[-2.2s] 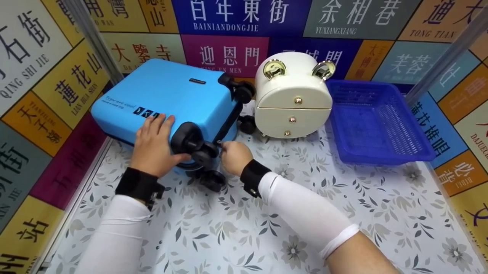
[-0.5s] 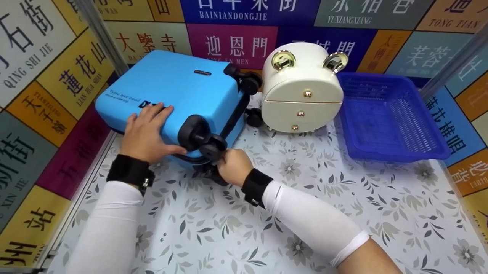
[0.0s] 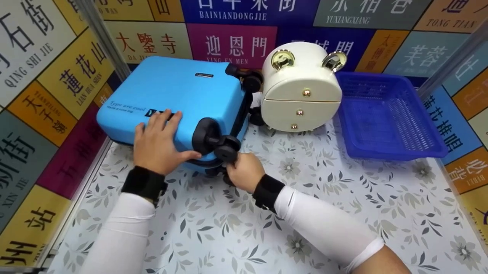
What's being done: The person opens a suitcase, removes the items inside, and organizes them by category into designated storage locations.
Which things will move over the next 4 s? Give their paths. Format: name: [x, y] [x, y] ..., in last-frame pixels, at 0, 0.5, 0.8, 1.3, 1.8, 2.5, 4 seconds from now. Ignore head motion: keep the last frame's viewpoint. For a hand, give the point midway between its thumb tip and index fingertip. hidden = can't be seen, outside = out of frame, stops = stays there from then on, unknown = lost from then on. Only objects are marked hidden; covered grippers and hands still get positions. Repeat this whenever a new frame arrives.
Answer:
blue hard-shell suitcase: [177, 108] [173, 112] [169, 111] [172, 108] [172, 107] [173, 107] [160, 112]
left hand: [195, 129] [195, 134] [203, 130] [210, 120] [214, 116] [234, 122] [162, 130]
right hand: [235, 164] [237, 158] [246, 146] [232, 159] [217, 161] [266, 138] [293, 126]

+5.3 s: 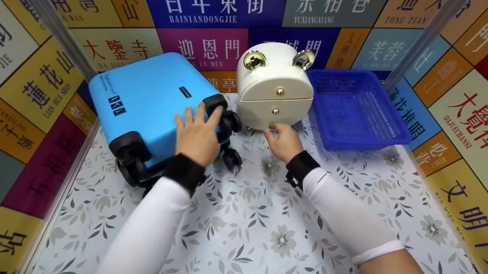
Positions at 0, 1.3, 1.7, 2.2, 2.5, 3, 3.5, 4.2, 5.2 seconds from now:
blue hard-shell suitcase: [159, 113] [162, 117] [163, 116] [165, 115] [168, 115] [180, 110] [180, 110] [177, 108] [177, 107]
left hand: [223, 119] [237, 144] [221, 117] [228, 111] [232, 118] [227, 130] [219, 140] [190, 127] [163, 134]
right hand: [272, 125] [272, 128] [273, 128] [273, 128] [274, 129] [275, 130] [272, 132] [270, 135] [272, 138]

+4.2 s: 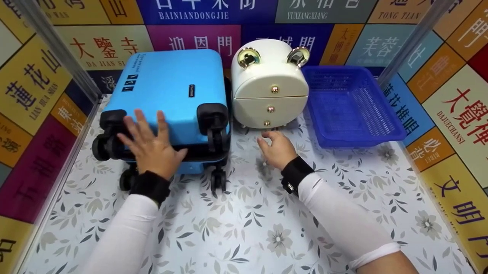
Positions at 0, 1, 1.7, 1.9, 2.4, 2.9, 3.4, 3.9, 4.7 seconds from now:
blue hard-shell suitcase: [168, 107] [168, 106] [165, 104] [163, 103] [159, 98] [151, 97] [136, 98] [131, 101] [140, 108]
left hand: [182, 127] [154, 134] [146, 126] [137, 126] [124, 125] [110, 121] [108, 119] [101, 121] [109, 137]
right hand: [264, 133] [267, 136] [267, 137] [267, 136] [266, 137] [261, 140] [242, 145] [229, 154] [243, 150]

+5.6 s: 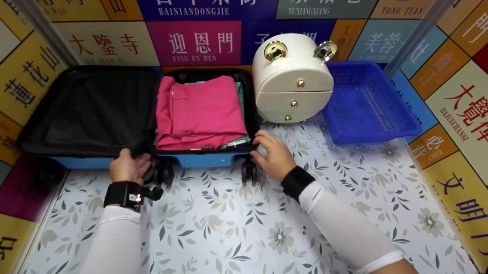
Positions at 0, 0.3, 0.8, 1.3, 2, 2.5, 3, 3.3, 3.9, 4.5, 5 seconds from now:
folded pink garment: [201, 113] [201, 113] [201, 113] [201, 113] [201, 113] [201, 113] [204, 110] [205, 109] [204, 106] [213, 88] [227, 95]
left hand: [136, 148] [142, 146] [138, 147] [161, 135] [189, 124] [185, 120] [191, 118] [190, 111] [192, 114] [199, 99] [217, 111]
right hand: [258, 145] [261, 145] [261, 144] [261, 144] [252, 120] [243, 116] [237, 116] [236, 112] [233, 112] [241, 92] [264, 97]

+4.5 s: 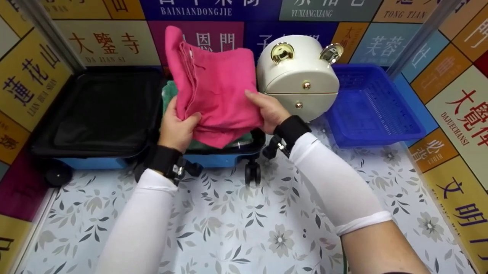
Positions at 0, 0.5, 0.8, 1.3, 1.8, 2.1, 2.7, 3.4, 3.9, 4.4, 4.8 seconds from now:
folded pink garment: [216, 90] [230, 97] [281, 83] [399, 56] [382, 91] [376, 104] [368, 105] [370, 111] [376, 111] stops
left hand: [201, 100] [219, 113] [223, 115] [203, 123] [203, 123] [203, 124] [202, 125] [202, 125] [200, 122] [183, 117] [186, 119]
right hand: [243, 93] [266, 99] [318, 84] [440, 47] unknown

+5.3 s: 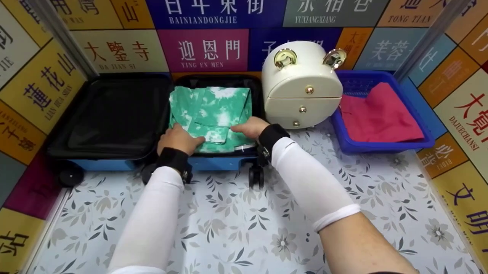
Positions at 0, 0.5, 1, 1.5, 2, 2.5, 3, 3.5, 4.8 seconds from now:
green and white tie-dye garment: [211, 118] [211, 118] [211, 118] [210, 117] [210, 116] [211, 113] [211, 112] [210, 106] [221, 120]
left hand: [196, 128] [197, 129] [197, 127] [198, 128] [197, 122] [202, 124] [196, 122] [186, 110] [197, 115]
right hand: [244, 122] [243, 124] [242, 124] [241, 125] [242, 120] [243, 113] [244, 112] [249, 104] [245, 117]

